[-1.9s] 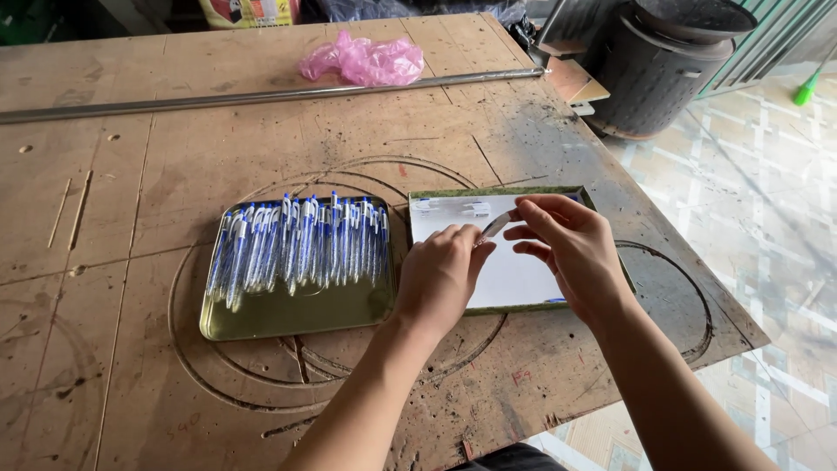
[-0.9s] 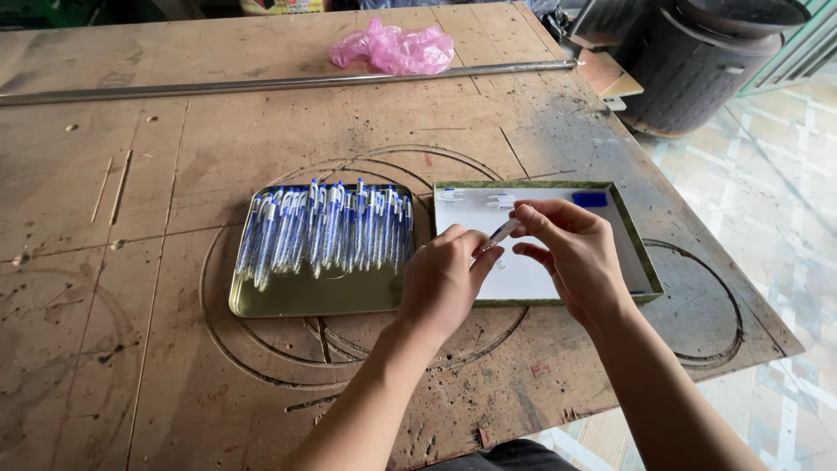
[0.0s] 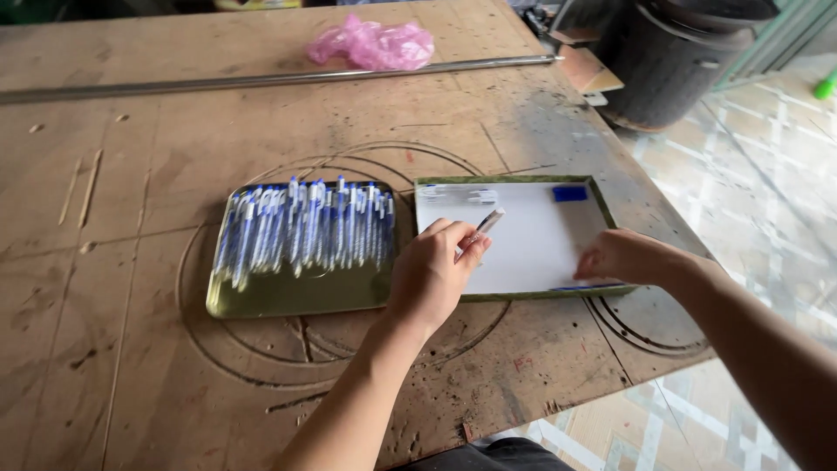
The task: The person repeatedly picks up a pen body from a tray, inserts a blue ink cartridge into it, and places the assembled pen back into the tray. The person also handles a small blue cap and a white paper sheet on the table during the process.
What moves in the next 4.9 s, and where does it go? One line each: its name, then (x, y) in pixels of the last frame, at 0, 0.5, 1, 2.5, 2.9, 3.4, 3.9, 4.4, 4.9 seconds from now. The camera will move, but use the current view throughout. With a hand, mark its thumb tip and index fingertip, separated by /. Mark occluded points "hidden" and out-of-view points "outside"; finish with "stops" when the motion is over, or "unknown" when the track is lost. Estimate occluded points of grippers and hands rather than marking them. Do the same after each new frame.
clear pen barrel with white clip: (476, 234) (427, 241) (472, 225) (476, 192) (465, 182) (452, 205) (438, 202) (461, 199) (482, 162)
thin blue ink cartridge: (582, 288) (571, 290) (586, 201) (558, 121) (490, 150) hidden hidden hidden hidden
small blue pen cap: (570, 199) (570, 199) (570, 199) (570, 199) (570, 199) (570, 199) (565, 204) (546, 190) (563, 111)
left hand: (484, 239)/(478, 242) (435, 249)/(429, 253) (479, 232)/(481, 215) (487, 195)/(484, 182) (477, 190)/(473, 172) (462, 210)/(462, 191) (447, 208)/(451, 195) (472, 204)/(484, 177) (498, 157)/(501, 141)
right hand: (573, 277)/(580, 276) (584, 288)/(583, 290) (589, 205)/(572, 204) (545, 135)/(538, 129) (556, 169)/(551, 167) (571, 198)/(566, 201) (574, 210)/(569, 210) (552, 196)/(548, 179) (576, 109)/(570, 102)

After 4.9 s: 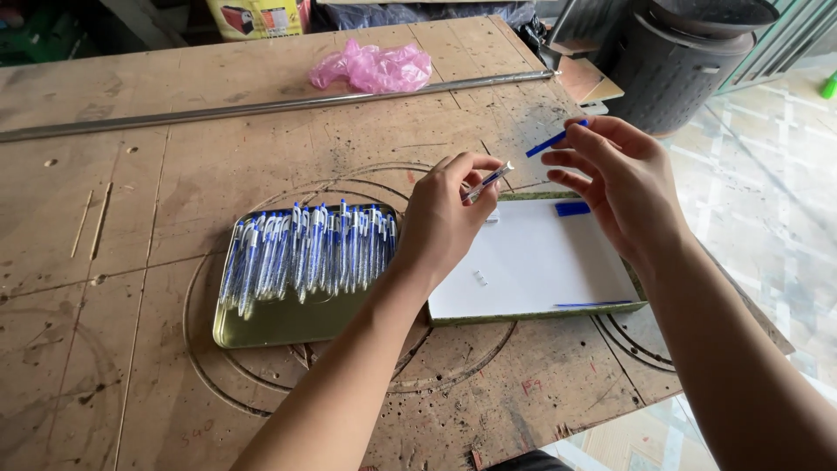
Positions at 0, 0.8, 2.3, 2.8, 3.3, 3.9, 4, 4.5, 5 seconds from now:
clear pen barrel with white clip: (479, 188) (463, 190) (447, 247) (449, 264) (449, 260) (463, 267) (460, 267) (438, 257) (456, 244)
small blue pen cap: (556, 139) (512, 161) (456, 224) (460, 249) (471, 247) (484, 246) (485, 245) (397, 221) (411, 220)
left hand: (495, 184)/(497, 167) (481, 185)/(484, 169) (455, 251)/(458, 215) (457, 268)/(465, 245) (456, 261)/(472, 249) (474, 267)/(476, 256) (472, 263)/(471, 255) (435, 230)/(424, 228) (450, 222)/(413, 208)
right hand: (570, 134)/(565, 127) (535, 144)/(523, 143) (695, 126)/(657, 105) unknown

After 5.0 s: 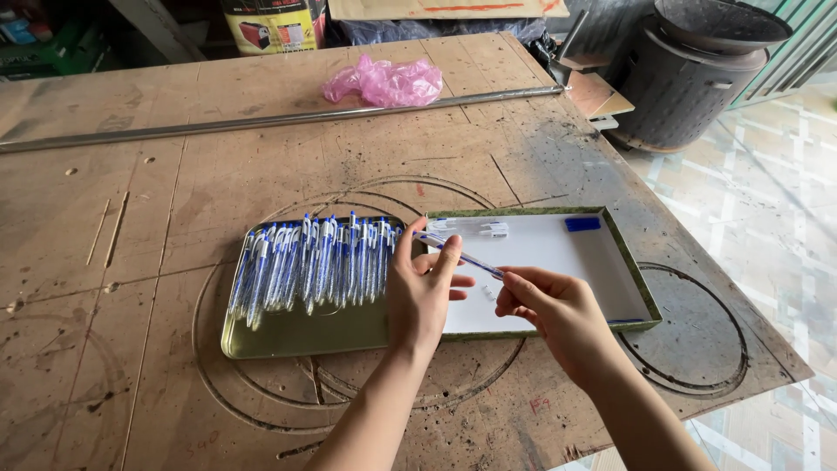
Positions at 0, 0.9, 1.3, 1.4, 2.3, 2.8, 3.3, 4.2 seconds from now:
clear pen barrel with white clip: (463, 256) (475, 264) (473, 262) (473, 258) (466, 258) (432, 253) (246, 275) (235, 276)
small blue pen cap: (418, 233) (427, 245) (433, 232) (434, 225) (424, 235) (412, 205) hidden hidden
left hand: (457, 235)/(422, 220) (476, 254)/(446, 232) (480, 255)/(436, 220) (482, 250)/(440, 219) (463, 243)/(480, 254) (439, 253)/(443, 250) (268, 275)/(255, 275) (340, 345)/(340, 349)
right hand: (505, 278)/(492, 270) (521, 288)/(506, 287) (515, 294)/(500, 296) (514, 293)/(499, 298) (508, 280)/(500, 271) (484, 298)/(480, 283) (474, 305)/(467, 291) (505, 279)/(500, 266)

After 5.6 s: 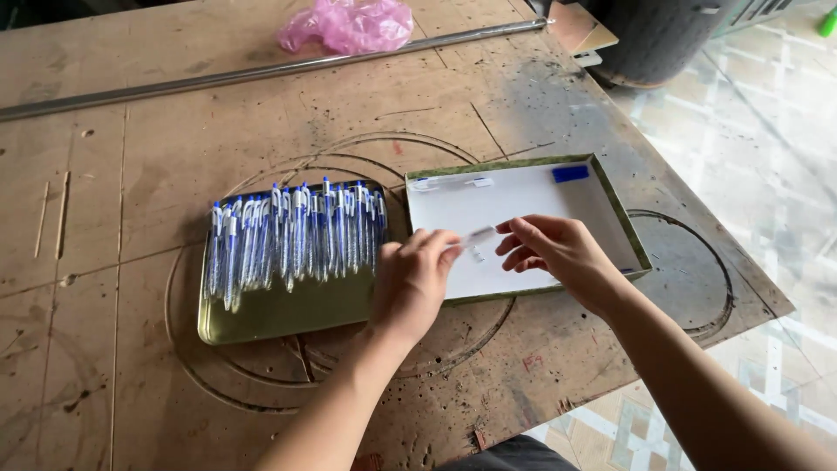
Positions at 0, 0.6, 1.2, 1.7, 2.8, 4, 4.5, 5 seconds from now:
clear pen barrel with white clip: (464, 242) (422, 251) (510, 259) (548, 296) (452, 317) (469, 256) (481, 235) (499, 235)
small metal pen spring: (477, 256) (487, 249) (555, 246) hidden hidden hidden hidden hidden
thin blue ink cartridge: (597, 272) (597, 272) (597, 272) (597, 272) (597, 272) (564, 213) (587, 171) (607, 178)
left hand: (461, 249)/(458, 242) (422, 258)/(422, 255) (519, 264)/(521, 251) (568, 301)/(562, 290) (460, 321)/(453, 311) (482, 259)/(484, 242) (521, 231)/(505, 234) (548, 229)/(543, 229)
right hand: (506, 227)/(497, 233) (490, 256)/(487, 249) (566, 240)/(561, 235) (608, 286)/(603, 278) (568, 268)/(569, 265) (569, 215)/(555, 216) (574, 186)/(568, 178) (606, 180)/(600, 165)

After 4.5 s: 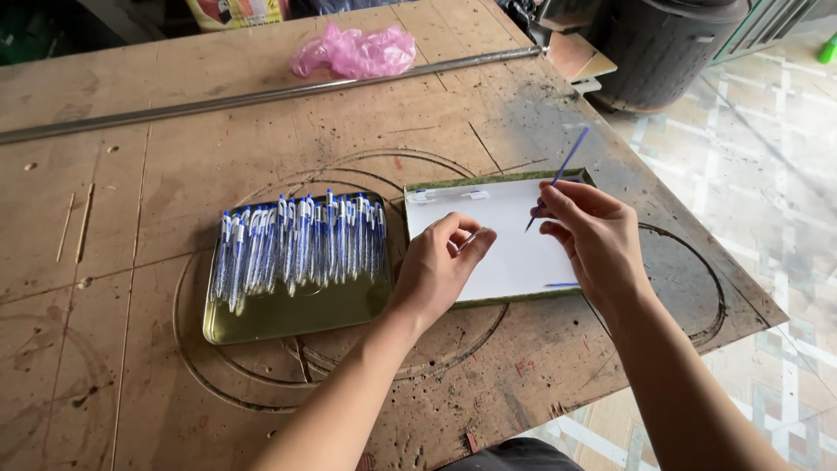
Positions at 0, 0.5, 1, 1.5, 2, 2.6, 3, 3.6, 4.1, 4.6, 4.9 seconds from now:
clear pen barrel with white clip: (467, 242) (488, 244) (490, 241) (495, 229) (430, 227) (400, 234) (390, 232) (472, 236) (470, 235) (459, 234) (458, 238)
thin blue ink cartridge: (557, 178) (572, 182) (554, 205) (540, 203) hidden hidden hidden hidden hidden hidden hidden
small blue pen cap: (562, 190) (562, 190) (562, 190) (562, 190) (562, 190) (562, 190) (550, 214) (526, 215) (523, 210) (508, 211) (501, 221)
left hand: (495, 233)/(484, 238) (519, 230)/(518, 231) (520, 229)/(512, 231) (523, 214)/(517, 215) (455, 218)/(458, 216) (427, 227)/(426, 225) (414, 221)/(419, 217) (505, 221)/(508, 223) (508, 220)/(505, 222) (501, 220)/(497, 215) (506, 224)/(497, 219)
right hand: (545, 191)/(541, 185) (569, 184)/(566, 171) (555, 198)/(547, 191) (535, 201)/(527, 201) (579, 196)/(575, 197) (549, 198)/(552, 196) (544, 223)/(543, 208) (528, 208)/(524, 200) (534, 208)/(525, 197) (509, 210)/(505, 201) (501, 225)/(495, 216)

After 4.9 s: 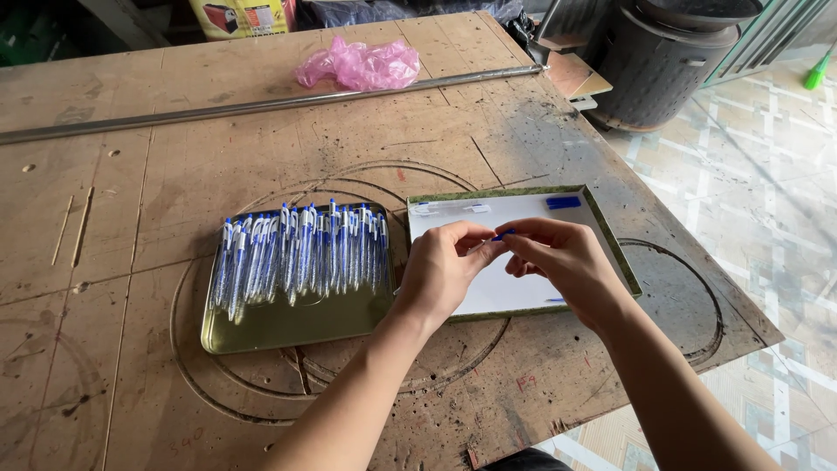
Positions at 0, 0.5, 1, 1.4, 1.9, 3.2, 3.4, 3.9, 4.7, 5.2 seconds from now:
clear pen barrel with white clip: (463, 251) (454, 246) (462, 240) (464, 228) (489, 254) (258, 237) (261, 248) (232, 268) hidden hidden
small blue pen cap: (504, 235) (506, 238) (509, 240) (511, 216) hidden (262, 200) hidden hidden hidden hidden
clear pen barrel with white clip: (455, 211) (455, 211) (455, 211) (455, 211) (455, 211) (455, 211) (455, 211) (455, 211) (439, 220) (443, 218)
left hand: (510, 239)/(501, 233) (484, 235)/(495, 227) (480, 239)/(474, 235) (479, 230)/(474, 224) (507, 260)/(497, 228) (266, 228)/(261, 232) (268, 227)/(255, 231) (396, 297)/(395, 294) (396, 311)/(397, 311) (385, 309)/(382, 301)
right hand: (505, 239)/(498, 230) (503, 238)/(495, 228) (518, 235)/(508, 250) (530, 232)/(510, 238) (542, 198)/(554, 181) (588, 204)/(579, 203) (569, 200)/(554, 201) (481, 266)/(473, 258) (456, 228)/(448, 205) (543, 234)/(542, 225)

